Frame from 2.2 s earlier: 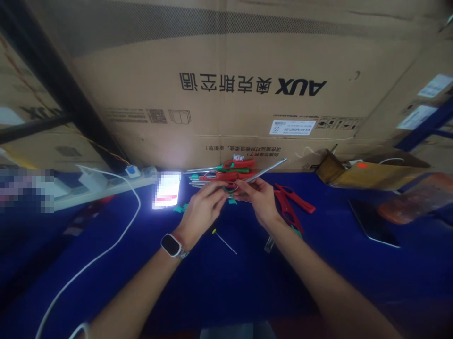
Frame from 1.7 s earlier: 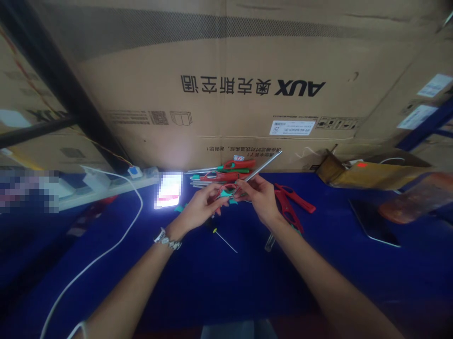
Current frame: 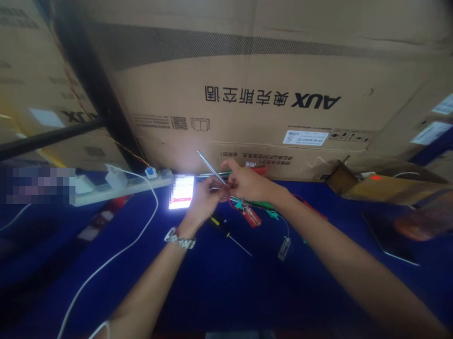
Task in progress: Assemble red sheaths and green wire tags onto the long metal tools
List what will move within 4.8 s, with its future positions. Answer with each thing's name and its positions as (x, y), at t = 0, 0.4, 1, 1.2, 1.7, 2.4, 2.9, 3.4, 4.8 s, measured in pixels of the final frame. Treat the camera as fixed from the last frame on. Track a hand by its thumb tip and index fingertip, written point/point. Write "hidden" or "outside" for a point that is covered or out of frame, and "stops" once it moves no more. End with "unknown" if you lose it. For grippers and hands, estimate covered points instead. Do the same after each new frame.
red lighter body with green trigger and wires: (244, 208) (240, 197) (245, 200) (245, 202) (246, 201) (246, 201) (246, 202) (241, 201) (244, 210)
long metal tube with wire: (211, 168) (209, 179) (207, 180) (208, 180) (208, 178) (209, 179) (210, 178) (207, 178) (207, 179)
right hand: (229, 193)/(219, 172) (237, 197)/(234, 164) (240, 204)/(239, 178) (243, 207)/(240, 196) (245, 206)/(242, 194) (246, 206)/(243, 195) (243, 207)/(241, 196) (246, 198)/(241, 198) (262, 194)/(253, 193)

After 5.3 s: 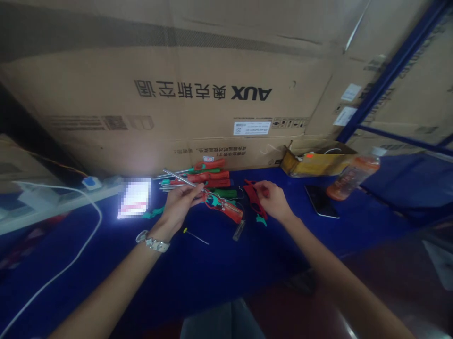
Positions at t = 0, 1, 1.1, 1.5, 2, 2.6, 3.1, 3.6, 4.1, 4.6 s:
red lighter body with green trigger and wires: (223, 205) (208, 196) (203, 195) (192, 186) (214, 187) (234, 194) (216, 198) (195, 195) (199, 196) (201, 195)
long metal tube with wire: (180, 178) (160, 181) (152, 183) (130, 182) (164, 177) (191, 177) (171, 182) (161, 185) stops
red plastic half shell: (253, 198) (241, 195) (234, 193) (223, 198) (210, 211) stops
red plastic half shell: (267, 193) (267, 193) (267, 193) (267, 193) (254, 184) (250, 192) (235, 183) (210, 196) (213, 197) (211, 184)
left hand: (206, 184)/(203, 188) (186, 181)/(180, 188) (180, 182)/(175, 190) (167, 176)/(162, 185) (193, 174)/(186, 182) (216, 179)/(209, 187) (200, 182)/(195, 190) (186, 183)/(183, 190) stops
right hand: (260, 191)/(253, 189) (238, 189)/(230, 191) (235, 186)/(227, 190) (228, 206)/(226, 195) (251, 189)/(250, 187) (252, 198)/(253, 188) (232, 196)/(233, 184) (206, 205)/(204, 179) (210, 206)/(208, 182) (217, 189)/(212, 181)

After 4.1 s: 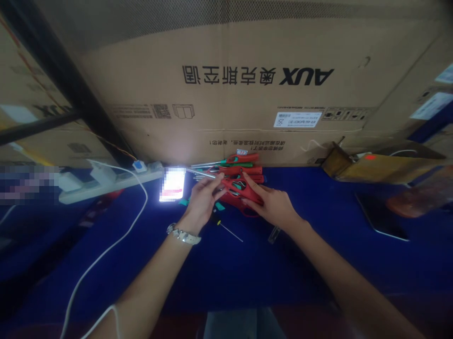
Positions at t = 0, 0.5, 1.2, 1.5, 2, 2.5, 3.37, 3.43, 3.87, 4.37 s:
red lighter body with green trigger and wires: (235, 189) (238, 188) (233, 191) (232, 189) (233, 189) (240, 187) (232, 177) (232, 177) (231, 177) (231, 184)
long metal tube with wire: (200, 173) (200, 174) (198, 172) (197, 172) (196, 172) (190, 170) (175, 168) (174, 168) (173, 168) (188, 171)
red plastic half shell: (238, 205) (238, 205) (238, 205) (238, 205) (238, 205) (238, 205) (252, 190) (254, 188) (249, 198) (237, 169)
red plastic half shell: (246, 191) (247, 178) (245, 192) (251, 189) (253, 186) (273, 185) hidden hidden hidden (287, 195)
left hand: (225, 175)/(220, 179) (224, 172)/(217, 179) (221, 172)/(216, 177) (221, 172)/(215, 179) (221, 171)/(213, 178) (219, 169)/(212, 178) (209, 165)/(202, 171) (209, 165)/(202, 172) (208, 165)/(201, 172) (218, 170)/(213, 177)
right hand: (244, 200)/(244, 175) (255, 184)/(249, 175) (242, 205)/(242, 193) (245, 197)/(244, 194) (250, 194)/(248, 176) (276, 192)/(274, 179) (260, 191)/(258, 190) (260, 189)/(260, 187) (264, 193)/(266, 188) (244, 173)/(242, 167)

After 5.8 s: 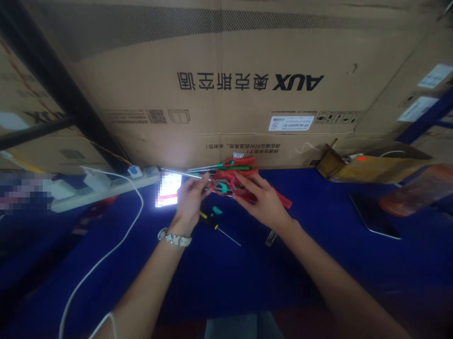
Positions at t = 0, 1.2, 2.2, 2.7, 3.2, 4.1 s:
red lighter body with green trigger and wires: (226, 189) (222, 188) (223, 190) (230, 191) (230, 193) (236, 191)
long metal tube with wire: (183, 173) (171, 172) (178, 176) (190, 175) (192, 175) (194, 167)
red plastic half shell: (235, 180) (230, 210) stops
red plastic half shell: hidden (230, 172) (237, 176) (237, 190) (236, 191) (240, 192)
left hand: (211, 174)/(206, 181) (203, 171)/(198, 180) (209, 174)/(203, 184) (215, 176)/(210, 184) (217, 177)/(212, 182) (225, 183)/(222, 175)
right hand: (233, 198)/(229, 177) (236, 170)/(233, 166) (232, 179)/(231, 173) (232, 199)/(232, 182) (230, 199)/(230, 182) (234, 195)/(236, 188)

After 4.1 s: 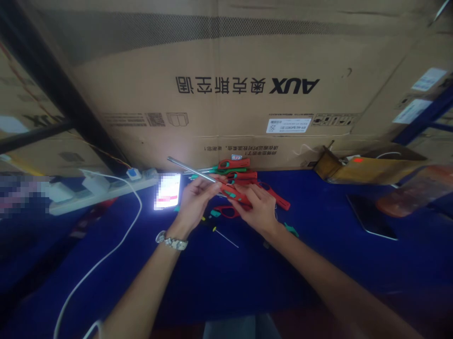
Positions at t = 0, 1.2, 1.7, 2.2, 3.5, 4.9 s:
red lighter body with green trigger and wires: (234, 193) (221, 211) (220, 216) (229, 200) (237, 196) (238, 194)
long metal tube with wire: (192, 169) (241, 165) (248, 175) (267, 176) (271, 175) (275, 172)
red plastic half shell: (238, 194) (223, 212) (221, 216) (230, 200) (239, 195) (240, 193)
left hand: (223, 185)/(220, 177) (231, 188)/(229, 191) (230, 185)/(242, 196) (237, 200)/(243, 203) (235, 197)/(242, 197) (233, 202)/(236, 182)
right hand: (232, 197)/(234, 190) (229, 192)/(231, 188) (228, 197)/(232, 192) (235, 192)/(239, 189) (245, 184)/(237, 187) (248, 184)/(241, 183)

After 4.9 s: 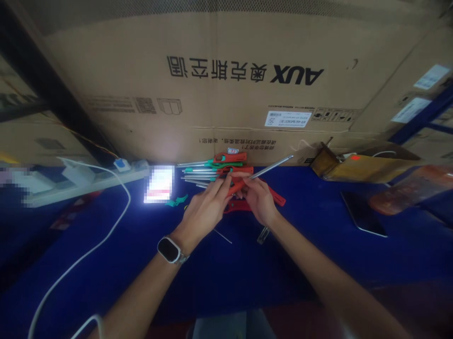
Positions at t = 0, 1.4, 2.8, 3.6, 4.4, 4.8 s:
red lighter body with green trigger and wires: (234, 189) (235, 201) (226, 195) (233, 217) stops
long metal tube with wire: (273, 167) (206, 164) (188, 169) (188, 182) (184, 181) (184, 182)
red plastic half shell: (236, 187) (238, 198) hidden hidden hidden hidden
left hand: (228, 197)/(231, 176) (223, 182)/(222, 189) (211, 172)/(209, 177) (233, 182)/(237, 172) (232, 183)/(237, 183) (234, 184)/(245, 178)
right hand: (245, 179)/(236, 178) (227, 182)/(224, 186) (231, 182)/(231, 184) (241, 175)/(236, 183) (236, 184)/(240, 182) (237, 181)/(236, 186)

